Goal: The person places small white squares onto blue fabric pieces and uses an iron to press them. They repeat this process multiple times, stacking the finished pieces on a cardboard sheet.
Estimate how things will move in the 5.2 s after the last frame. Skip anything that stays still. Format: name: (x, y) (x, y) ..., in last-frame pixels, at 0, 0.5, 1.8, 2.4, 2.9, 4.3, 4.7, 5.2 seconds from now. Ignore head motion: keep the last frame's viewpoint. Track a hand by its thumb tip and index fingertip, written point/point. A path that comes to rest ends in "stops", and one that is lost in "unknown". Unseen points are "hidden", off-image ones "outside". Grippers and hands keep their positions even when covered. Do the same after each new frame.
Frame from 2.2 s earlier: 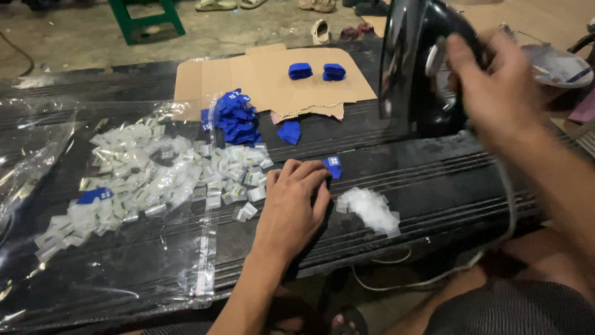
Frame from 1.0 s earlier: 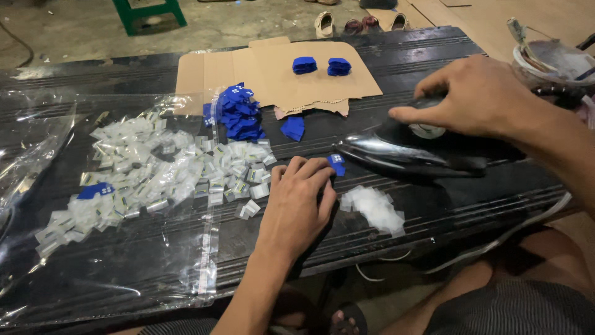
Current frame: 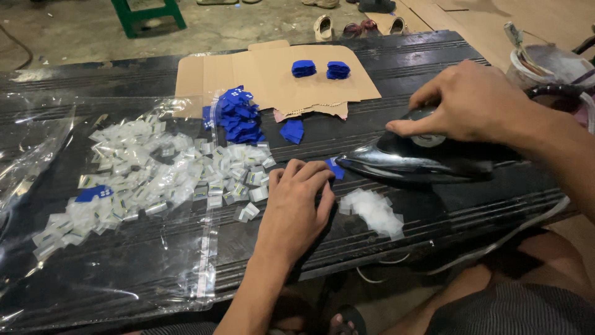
black electric clothes iron: (423, 152) (419, 151) (422, 154) (421, 153) (423, 155) (429, 145) (405, 84) (398, 82)
right hand: (388, 131)/(414, 113) (387, 131)/(411, 115) (393, 136)/(417, 117) (391, 135)/(416, 118) (393, 135)/(418, 114) (402, 119)/(430, 109) (457, 37)/(438, 74) (451, 67)/(444, 84)

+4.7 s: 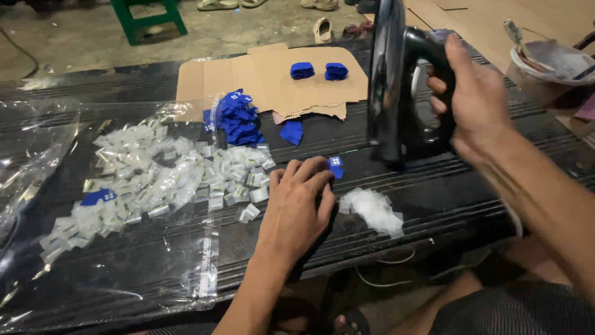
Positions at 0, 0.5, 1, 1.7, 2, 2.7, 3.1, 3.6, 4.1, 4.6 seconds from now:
small blue fabric piece: (336, 167) (336, 167) (336, 167) (336, 154) (332, 159) (330, 158) (329, 162) stops
small translucent white transfer square: (336, 161) (336, 161) (336, 161) (339, 148) (332, 152) stops
left hand: (329, 187)/(333, 178) (329, 186)/(334, 177) (329, 186)/(334, 177) (319, 175)/(330, 168) (327, 157)/(324, 145) (324, 162)/(317, 149) (326, 162)/(309, 144) (325, 163)/(311, 146) (320, 162)/(310, 148) (320, 162)/(309, 148)
right hand: (451, 38)/(434, 73) (446, 66)/(440, 83) (460, 78)/(444, 87) (341, 160)/(345, 157) (335, 163)/(335, 163) (328, 163)/(332, 156) (329, 162)/(332, 155) (334, 163)/(334, 154) (335, 158)/(334, 150) (334, 156)/(333, 150)

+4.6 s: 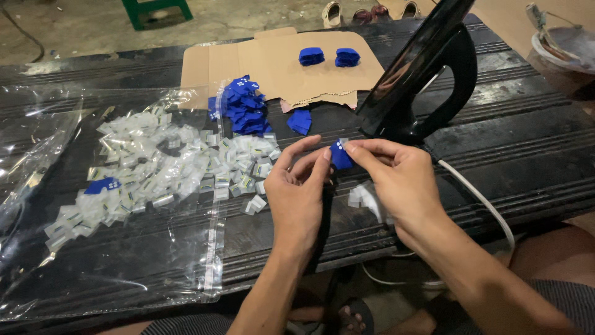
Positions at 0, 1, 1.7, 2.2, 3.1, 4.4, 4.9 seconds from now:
small blue fabric piece: (340, 155) (338, 155) (337, 145) (333, 149) (336, 150) (243, 88) hidden
small translucent white transfer square: (342, 144) (337, 148) (337, 141) (341, 144) (379, 195) hidden hidden
left hand: (330, 154)/(319, 138) (334, 154)/(324, 138) (336, 153)/(316, 133) (330, 152)/(314, 138) (324, 151)/(322, 143) (248, 106)/(257, 97) (293, 159)/(299, 145)
right hand: (345, 147)/(344, 141) (337, 158)/(338, 147) (333, 152)/(341, 148) (342, 148)/(339, 142) (381, 199)/(379, 201) (314, 153)/(309, 151) (298, 132)/(301, 129)

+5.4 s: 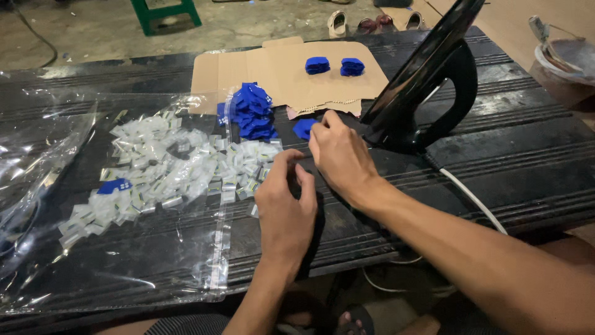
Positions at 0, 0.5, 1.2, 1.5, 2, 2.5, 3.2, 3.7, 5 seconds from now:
small blue fabric piece: (308, 128) (309, 127) (345, 172) stops
clear plastic bag: (120, 197) (120, 197) (120, 197) (120, 197) (120, 197) (120, 197) (121, 191) (106, 186) (102, 186)
left hand: (298, 167)/(304, 156) (292, 168)/(299, 158) (286, 169)/(291, 160) (283, 169)/(289, 161) (331, 194)/(332, 178) (309, 187)/(309, 174) (242, 173)/(208, 163) (240, 179)/(189, 165) (197, 172)/(149, 166)
right hand: (315, 135)/(318, 141) (314, 134)/(316, 136) (348, 179)/(345, 176) (377, 167)/(370, 160) (381, 189)/(371, 179) (394, 179)/(381, 167) (401, 175)/(390, 169) (397, 177)/(387, 171) (397, 180)/(386, 175)

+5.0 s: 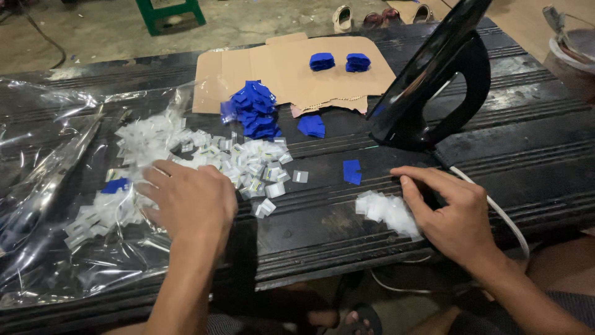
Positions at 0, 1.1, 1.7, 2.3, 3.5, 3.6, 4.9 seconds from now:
small translucent white transfer square: hidden hidden hidden hidden (265, 167) (263, 161) (364, 151)
clear plastic bag: (107, 188) (109, 188) (117, 187) (126, 191) (133, 195) stops
left hand: (200, 173)/(153, 167) (206, 159)/(198, 148) (230, 164)/(218, 154) (259, 160)/(238, 129) (266, 169)/(260, 166) (269, 160)/(261, 161) (356, 154)/(359, 155)
right hand: (405, 180)/(393, 175) (403, 179)/(391, 172) (403, 179)/(391, 171) (402, 179)/(389, 173) (399, 179)/(390, 177) (399, 179)/(391, 177) (374, 146)/(373, 130)

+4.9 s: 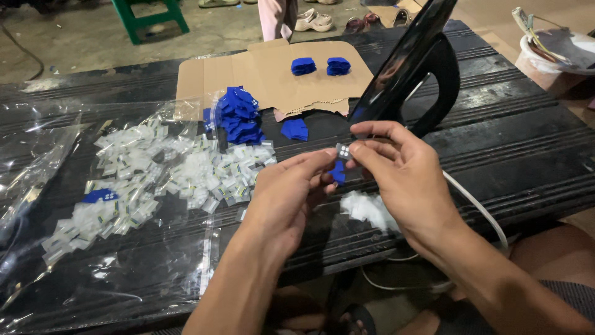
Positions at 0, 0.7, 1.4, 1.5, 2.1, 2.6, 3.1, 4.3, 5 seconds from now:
small translucent white transfer square: (343, 151) (347, 154) (335, 162) stops
left hand: (336, 155)/(339, 155) (322, 170)/(326, 164) (332, 185)/(337, 183) (332, 185)/(337, 182) (331, 184)/(337, 180) (329, 186)/(335, 181) (330, 184)/(336, 181) (330, 184)/(336, 179) (331, 187)/(334, 184)
right hand: (352, 146)/(351, 131) (353, 164)/(352, 153) (340, 168)/(338, 159) (341, 168)/(338, 158) (338, 170)/(334, 159) (341, 172)/(338, 143) (339, 171)/(336, 144) (341, 168)/(342, 145) (519, 70)/(523, 84)

